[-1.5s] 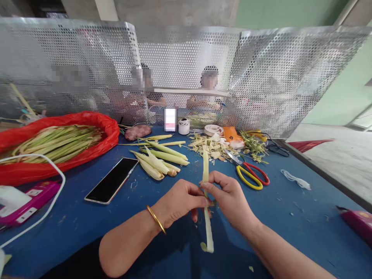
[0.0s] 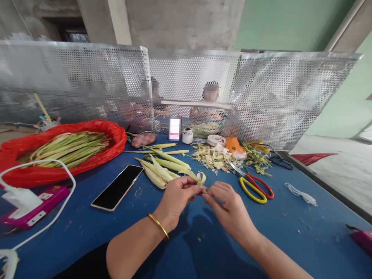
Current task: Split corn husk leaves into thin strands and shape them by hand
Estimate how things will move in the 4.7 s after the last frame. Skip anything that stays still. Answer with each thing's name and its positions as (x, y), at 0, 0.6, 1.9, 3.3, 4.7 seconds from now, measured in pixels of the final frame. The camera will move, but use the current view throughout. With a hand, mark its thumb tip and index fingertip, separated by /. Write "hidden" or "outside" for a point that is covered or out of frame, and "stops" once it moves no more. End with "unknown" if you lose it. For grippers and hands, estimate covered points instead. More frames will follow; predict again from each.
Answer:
pale green corn husk strip: (201, 183) (198, 182) (188, 171) (192, 184) (194, 177)
left hand: (208, 188)/(204, 187) (203, 182)/(203, 180) (188, 170)/(189, 175) (194, 181)/(192, 185) (170, 153)/(175, 159)
right hand: (204, 193)/(213, 209) (199, 201)/(198, 201) (190, 166)/(189, 172) (208, 157)/(208, 165) (192, 174)/(196, 181)

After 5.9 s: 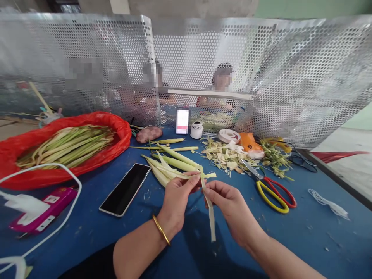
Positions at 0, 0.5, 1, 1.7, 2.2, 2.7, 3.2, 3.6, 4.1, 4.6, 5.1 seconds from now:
pale green corn husk strip: (202, 179) (201, 184) (202, 186) (204, 194) (216, 210) (195, 188) (189, 182) (197, 188) (203, 187) (207, 187) (193, 178)
left hand: (202, 176)/(200, 173) (205, 182)/(202, 179) (202, 180)/(200, 184) (208, 186)/(206, 188) (226, 220)/(218, 233) (200, 179)/(200, 187) (193, 174)/(195, 175) (202, 183)/(202, 183) (206, 184)/(207, 186) (213, 196)/(212, 186) (200, 177)/(196, 174)
right hand: (202, 186)/(204, 197) (201, 197)/(201, 209) (205, 192)/(211, 200) (206, 195)/(210, 199) (206, 192)/(208, 196) (206, 212)/(195, 212) (198, 212)/(186, 204) (197, 218)/(189, 217) (214, 181)/(213, 187) (215, 179)/(215, 186) (210, 186)/(206, 184)

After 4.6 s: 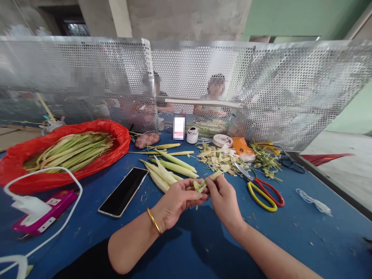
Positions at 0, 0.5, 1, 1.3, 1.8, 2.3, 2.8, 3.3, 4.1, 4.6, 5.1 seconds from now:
pale green corn husk strip: (200, 187) (187, 179) (198, 186) (199, 187) (196, 185) (197, 186) (198, 190) stops
left hand: (204, 194)/(204, 185) (193, 178)/(190, 175) (201, 191)/(202, 186) (206, 193)/(207, 192) (204, 187)/(202, 184) (199, 184)/(191, 181) (200, 188)/(193, 184) (202, 191)/(193, 187) (199, 195)/(194, 190) stops
right hand: (207, 179)/(208, 186) (202, 186)/(198, 184) (205, 185)/(198, 190) (206, 183)/(209, 191) (203, 183)/(204, 190) (213, 187)/(207, 187) (213, 172)/(210, 176) (206, 187)/(209, 192) (210, 197)/(211, 200) (209, 198)/(210, 200) (202, 191)/(206, 198)

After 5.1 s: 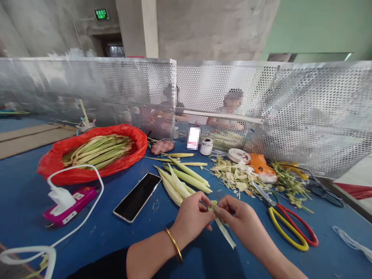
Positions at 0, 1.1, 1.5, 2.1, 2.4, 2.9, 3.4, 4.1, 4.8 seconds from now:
pale green corn husk strip: (214, 208) (221, 217) (225, 224) (231, 226) (230, 226) (221, 224) (221, 220) (209, 201) (212, 200)
left hand: (217, 215)/(210, 208) (223, 224)/(218, 220) (223, 230)/(221, 226) (234, 230)/(230, 233) (234, 236)/(225, 236) (230, 220)/(225, 223) (231, 222)/(226, 223) (216, 197)/(214, 199) (221, 205)/(218, 199)
right hand: (218, 209)/(223, 217) (220, 208)/(222, 217) (221, 205)/(227, 214) (233, 185)/(233, 197) (231, 188)/(229, 197) (224, 196)/(222, 195) (225, 205)/(227, 215) (208, 220)/(208, 228) (212, 231)/(215, 243)

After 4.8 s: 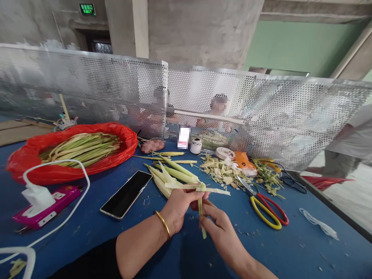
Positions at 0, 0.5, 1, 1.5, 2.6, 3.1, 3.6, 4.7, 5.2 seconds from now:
pale green corn husk strip: (201, 189) (202, 191) (202, 196) (200, 191) (210, 210) (215, 217) (213, 211) (207, 199) (211, 209)
left hand: (209, 192)/(206, 189) (205, 197)/(207, 190) (213, 200)/(206, 198) (207, 193)/(201, 190) (215, 210)/(210, 213) (222, 219)/(216, 230) (216, 202)/(213, 217) (212, 193)/(209, 203) (219, 206)/(215, 217)
right hand: (202, 217)/(204, 227) (215, 196)/(217, 198) (211, 201)/(212, 213) (212, 200)/(213, 211) (218, 191)/(222, 185) (214, 199)/(217, 208) (221, 192)/(220, 196) (215, 195)/(218, 209) (213, 197)/(216, 206)

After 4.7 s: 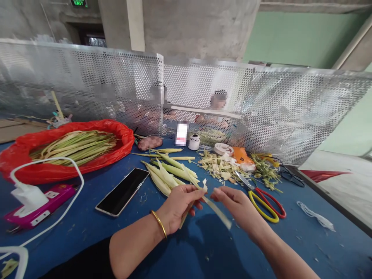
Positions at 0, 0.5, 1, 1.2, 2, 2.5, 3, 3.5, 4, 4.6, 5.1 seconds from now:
pale green corn husk strip: (203, 195) (207, 205) (210, 214) (210, 207) (213, 218) (210, 212) (209, 213) (208, 213) (205, 203) (202, 189) (200, 191)
left hand: (208, 189)/(205, 198) (216, 202)/(212, 212) (218, 214)/(212, 218) (215, 203)/(213, 208) (221, 216)/(218, 226) (216, 203)/(216, 216) (217, 208)/(215, 217) (217, 205)/(210, 217) (213, 196)/(213, 207) (210, 191)/(209, 188) (209, 192)/(206, 191)
right hand: (211, 190)/(215, 205) (209, 192)/(212, 202) (210, 193)/(212, 200) (216, 185)/(216, 194) (206, 198)/(213, 206) (213, 188)/(212, 204) (208, 199)/(215, 213) (209, 201)/(215, 213) (217, 190)/(213, 195) (203, 202)/(207, 218) (199, 210)/(205, 223)

